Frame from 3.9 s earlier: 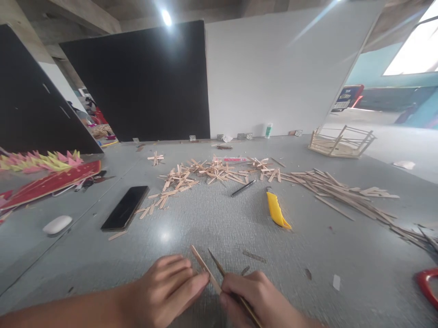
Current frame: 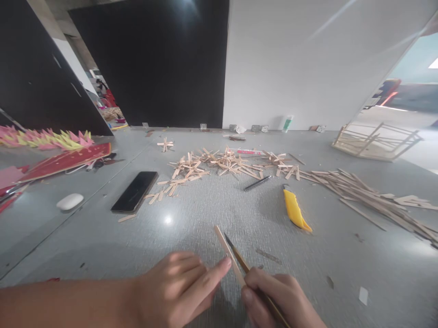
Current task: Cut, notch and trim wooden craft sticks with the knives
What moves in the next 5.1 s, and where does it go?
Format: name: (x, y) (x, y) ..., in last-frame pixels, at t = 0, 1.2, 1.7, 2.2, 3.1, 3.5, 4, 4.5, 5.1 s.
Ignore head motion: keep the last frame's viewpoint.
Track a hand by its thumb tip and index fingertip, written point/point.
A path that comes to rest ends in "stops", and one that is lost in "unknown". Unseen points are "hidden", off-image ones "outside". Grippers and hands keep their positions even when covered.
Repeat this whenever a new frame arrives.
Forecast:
wooden craft stick with a notch: (230, 256) (223, 273) (221, 277) (213, 280) (225, 255) (231, 246) (235, 240) stops
slim gold-handled craft knife: (255, 281) (246, 290) (243, 291) (241, 290) (258, 278) (263, 275) (268, 276) stops
left hand: (209, 279)/(229, 263) (209, 288)/(223, 280) (210, 305)/(216, 289) (218, 309)/(215, 305) (199, 242)/(200, 206) (161, 201)/(193, 184) (191, 237)/(196, 196) (200, 242)/(215, 217) (181, 256)/(218, 226)
right hand: (245, 291)/(256, 315) (237, 308)/(252, 325) (238, 309)/outside (238, 309)/outside (243, 282)/(250, 308) (247, 268)/(250, 294) (248, 262)/(249, 286) (250, 262)/(252, 289) (250, 259)/(249, 281)

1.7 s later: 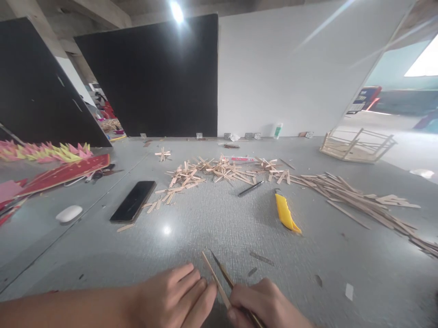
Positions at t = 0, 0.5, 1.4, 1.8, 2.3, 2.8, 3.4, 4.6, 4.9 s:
wooden craft stick with a notch: (216, 280) (209, 283) (220, 259) (226, 250) (229, 244) stops
slim gold-handled craft knife: (237, 292) (236, 292) (251, 280) (256, 276) (260, 276) (261, 276) (262, 275) stops
left hand: (205, 305)/(212, 292) (213, 310)/(211, 308) (195, 246)/(195, 212) (159, 208)/(188, 192) (188, 243)/(192, 203) (196, 248)/(209, 222) (178, 262)/(212, 230) (186, 255)/(194, 262) (175, 276)/(204, 256)
right hand: (233, 311)/(247, 327) (232, 311)/outside (237, 284)/(245, 309) (241, 270)/(243, 296) (241, 265)/(244, 288) (242, 264)/(245, 291) (243, 261)/(243, 283) (246, 259)/(248, 289) (247, 257)/(248, 289)

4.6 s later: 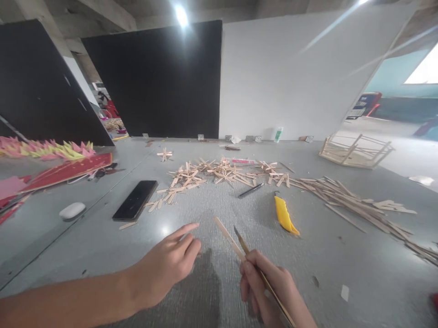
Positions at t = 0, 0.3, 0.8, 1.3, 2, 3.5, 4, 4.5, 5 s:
wooden craft stick with a notch: (231, 241) (231, 241) (236, 249) (232, 264) stops
left hand: (187, 254)/(194, 261) (176, 274)/(204, 255) (203, 248)/(213, 247) (201, 274)/(194, 262) (195, 241)/(209, 233) (179, 264)/(206, 249) (181, 275)/(209, 254) (175, 287)/(206, 274) unknown
right hand: (245, 258)/(247, 288) (246, 257)/(247, 288) (247, 257)/(249, 289) (247, 255)/(249, 286) (248, 254)/(248, 284) (252, 253)/(250, 284) (253, 255)/(251, 287) stops

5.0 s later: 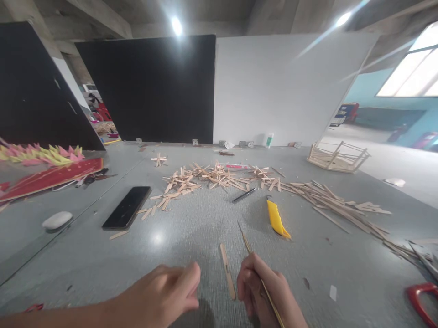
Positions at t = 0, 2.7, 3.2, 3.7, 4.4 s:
slim gold-handled craft knife: (260, 275) (237, 241) (240, 236) stops
right hand: (249, 262)/(245, 294) (250, 239)/(250, 225) (316, 212)/(318, 203) (283, 214)/(281, 204) (251, 199)/(250, 191)

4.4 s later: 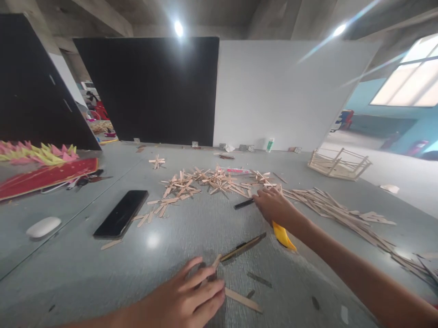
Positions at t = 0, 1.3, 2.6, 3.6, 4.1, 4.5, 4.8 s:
black pen-style craft knife: (247, 202) (270, 293) (266, 294) (265, 296) (283, 253) (268, 288) (265, 287)
plain wooden craft stick: (240, 299) (220, 302) (216, 302) (215, 302) (222, 299) (222, 299) (219, 299)
left hand: (216, 312)/(226, 296) outside/(211, 312) outside outside outside (207, 310)/(220, 312) (202, 295)/(208, 312)
right hand: (253, 206)/(251, 197) (222, 299)/(239, 304) (223, 288)/(247, 307) (222, 290)/(249, 310) (239, 239)/(255, 269) (225, 282)/(248, 300) (225, 285)/(247, 303)

